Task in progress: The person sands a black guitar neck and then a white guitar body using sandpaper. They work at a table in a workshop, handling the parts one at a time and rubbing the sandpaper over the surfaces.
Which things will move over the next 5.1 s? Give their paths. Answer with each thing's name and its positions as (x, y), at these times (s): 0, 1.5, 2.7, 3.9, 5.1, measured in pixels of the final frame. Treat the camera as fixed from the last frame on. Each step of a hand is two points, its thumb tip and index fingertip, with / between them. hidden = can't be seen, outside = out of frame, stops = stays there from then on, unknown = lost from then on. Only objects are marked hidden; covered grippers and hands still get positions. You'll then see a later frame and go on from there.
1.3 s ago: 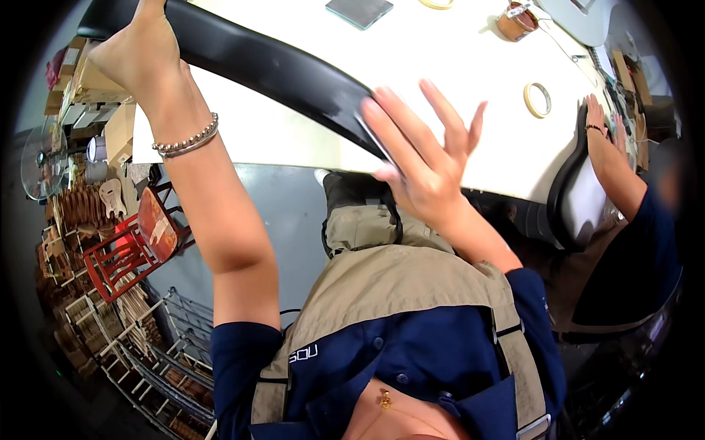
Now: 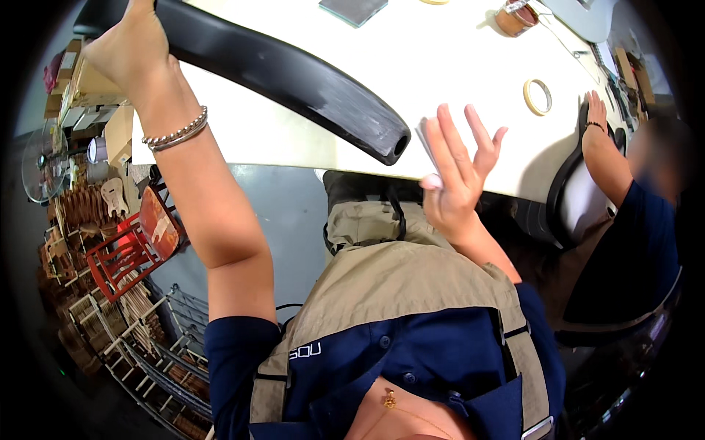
black guitar body: (256, 63) (239, 64) (248, 58) (255, 62) (262, 55)
gray sandpaper pad: (426, 143) (438, 110) (369, 115) (399, 121) (419, 161)
left hand: outside (135, 0)/(124, 17) outside outside outside
right hand: (418, 181)/(416, 119) (428, 117)/(431, 80) (372, 148)/(363, 98) (385, 161)/(371, 106) (422, 191)/(412, 148)

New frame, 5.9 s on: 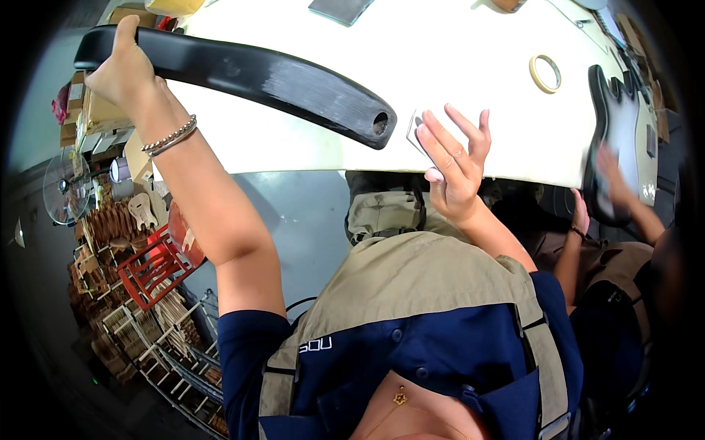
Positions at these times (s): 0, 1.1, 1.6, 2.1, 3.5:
gray sandpaper pad: (420, 135) (353, 106) (413, 134) (338, 100) (453, 128)
right hand: (424, 173)/(408, 129) (347, 146)/(330, 105) (411, 169)/(402, 127) (334, 143)/(316, 92) (465, 145)/(440, 107)

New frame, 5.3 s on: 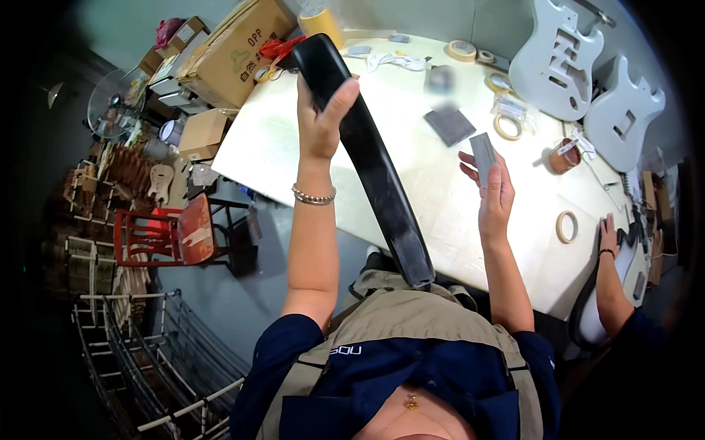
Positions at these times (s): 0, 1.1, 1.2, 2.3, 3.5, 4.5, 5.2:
black guitar body: (372, 165) (430, 174) (432, 182) (437, 203) (441, 203) (436, 214) (437, 212)
gray sandpaper pad: (484, 157) (526, 266) (529, 270) (509, 197) (555, 214) (522, 207) (492, 215)
left hand: (350, 78)/(336, 60) (516, 182)/(520, 184) (515, 191)/(520, 190) (469, 223)/(508, 194) (490, 225)/(510, 203) (530, 194)/(524, 214) (532, 192)/(517, 218)
right hand: (495, 165)/(479, 140) (534, 272)/(533, 257) (534, 274)/(535, 259) (490, 212)/(518, 190) (551, 219)/(560, 206) (507, 217)/(528, 198) (484, 228)/(505, 209)

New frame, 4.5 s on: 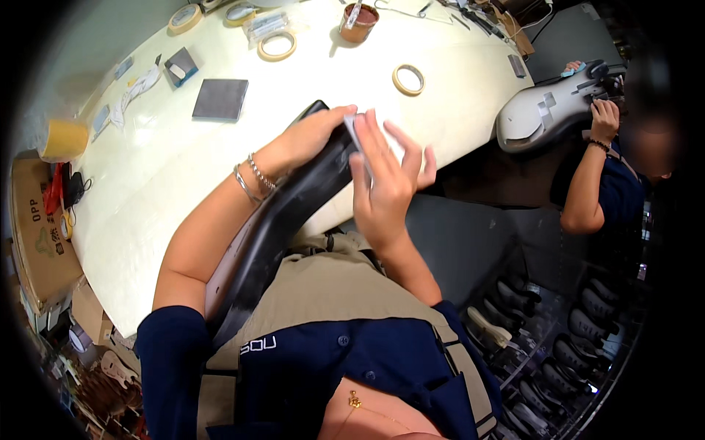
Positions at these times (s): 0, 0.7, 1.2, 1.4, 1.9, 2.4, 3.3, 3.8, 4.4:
gray sandpaper pad: (356, 137) (331, 176) (331, 182) (333, 159) (408, 122) (343, 166) (358, 141) (364, 152) (357, 144)
left hand: (353, 108)/(362, 130) (354, 103)/(360, 139) (353, 109)/(362, 129) (352, 102)/(359, 137) (356, 132)/(368, 125) (362, 96)/(373, 127) (368, 102)/(376, 137) stops
right hand: (348, 159)/(356, 124) (336, 195)/(340, 160) (335, 190)/(341, 157) (340, 180)/(343, 144) (398, 136)/(405, 107) (336, 188)/(344, 155) (351, 170)/(363, 136) (353, 177)/(362, 145) (350, 175)/(361, 143)

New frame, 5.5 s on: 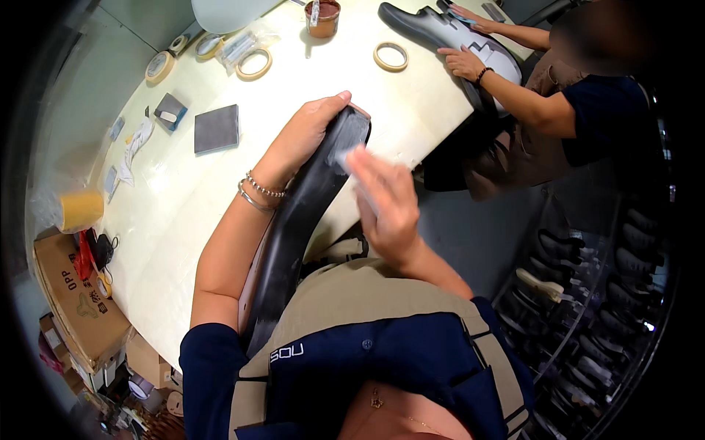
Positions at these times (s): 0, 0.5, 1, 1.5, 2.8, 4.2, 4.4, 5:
black guitar body: (294, 223) (292, 220) (290, 224) (289, 224) (291, 218) (292, 221) (290, 225) (269, 281)
gray sandpaper pad: (350, 168) (347, 166) (353, 127) (354, 128) (355, 129) (350, 130) (328, 163) (420, 118)
left hand: (347, 86)/(366, 115) (347, 88)/(366, 117) (347, 89)/(365, 117) (346, 88)/(364, 116) (347, 89)/(364, 118) (344, 87)/(364, 116) (346, 84)/(363, 112) (349, 233)/(378, 203)
right hand: (360, 171)/(358, 140) (351, 177)/(351, 144) (363, 153)/(353, 124) (356, 155)/(354, 122) (356, 166)/(354, 135) (345, 170)/(343, 132) (340, 179)/(330, 145) (424, 122)/(412, 115)

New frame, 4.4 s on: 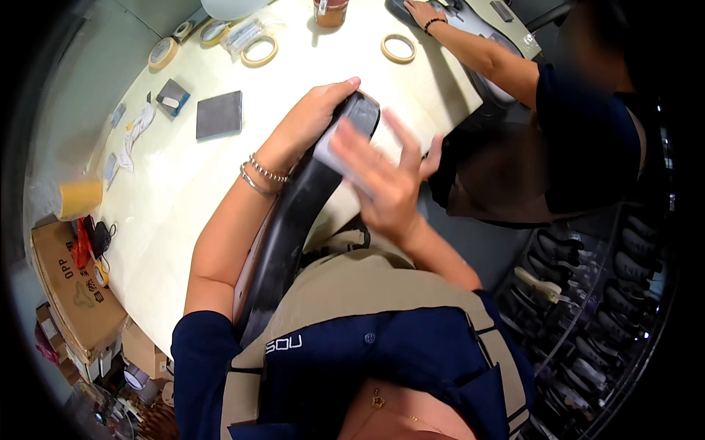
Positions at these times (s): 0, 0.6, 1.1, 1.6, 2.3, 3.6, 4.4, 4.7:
black guitar body: (293, 217) (270, 273) (285, 198) (289, 202) (286, 206) (283, 207) (283, 198) (283, 197)
gray sandpaper pad: (333, 154) (425, 113) (421, 124) (416, 136) (321, 160) (332, 115) (436, 111) (346, 105)
left hand: (352, 76)/(369, 105) (353, 226)/(383, 196) (350, 79)/(354, 76) (350, 121)/(358, 98) (327, 82)/(346, 107) (318, 83)/(341, 105) (359, 86)/(354, 86) (333, 88)/(344, 95)
right hand: (345, 171)/(336, 136) (429, 117)/(417, 110) (426, 126)/(414, 122) (410, 141)/(411, 119) (324, 195)/(307, 148) (339, 147)/(322, 114) (451, 119)/(431, 98) (341, 147)/(334, 113)

